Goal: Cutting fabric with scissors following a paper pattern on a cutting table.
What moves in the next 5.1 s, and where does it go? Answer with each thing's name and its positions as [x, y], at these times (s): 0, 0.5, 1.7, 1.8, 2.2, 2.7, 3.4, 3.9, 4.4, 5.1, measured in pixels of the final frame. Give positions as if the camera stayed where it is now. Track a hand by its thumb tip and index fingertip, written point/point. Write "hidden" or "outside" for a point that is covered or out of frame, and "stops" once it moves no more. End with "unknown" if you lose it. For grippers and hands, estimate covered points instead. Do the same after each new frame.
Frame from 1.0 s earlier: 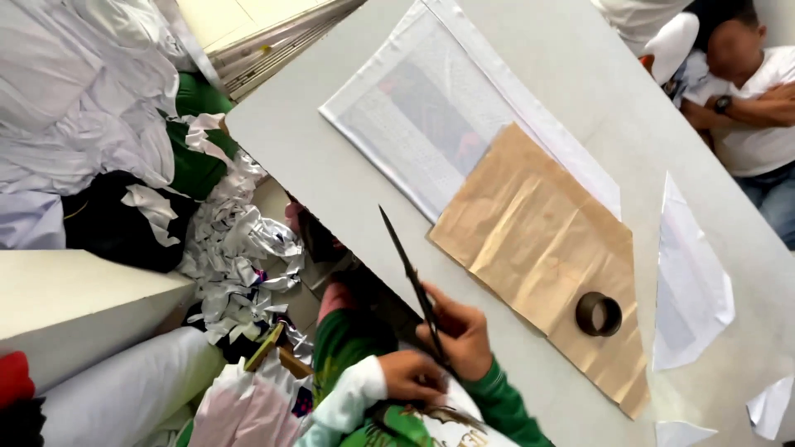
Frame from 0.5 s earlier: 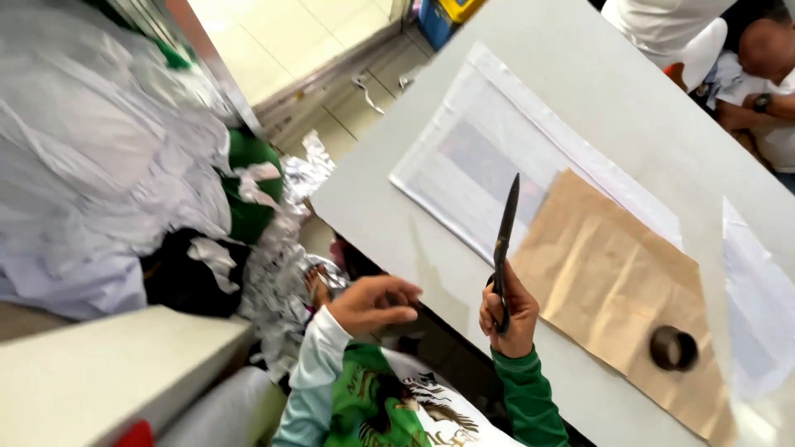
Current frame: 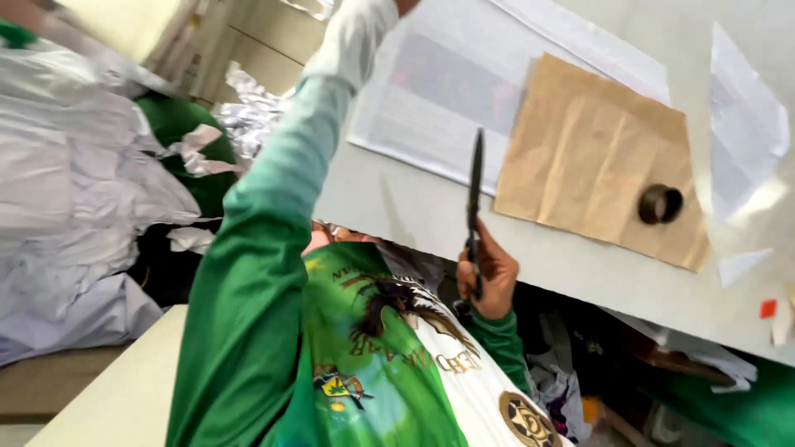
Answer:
black tailor scissors: [473, 223] [446, 225] [269, 94] [268, 93] [254, 89] [265, 119] [267, 124] [275, 121] [267, 117] [254, 101]
white fabric offcut strip: [584, 37] outside [184, 78] [184, 73] [213, 129] hidden hidden hidden hidden hidden
right hand: [461, 266]/[475, 223] [437, 253]/[454, 214] [258, 127]/[281, 92] [257, 126]/[282, 92] [251, 127]/[267, 85] [280, 152]/[272, 109] [279, 154]/[275, 114] [288, 155]/[283, 114] [279, 151]/[276, 112] [265, 141]/[264, 97]

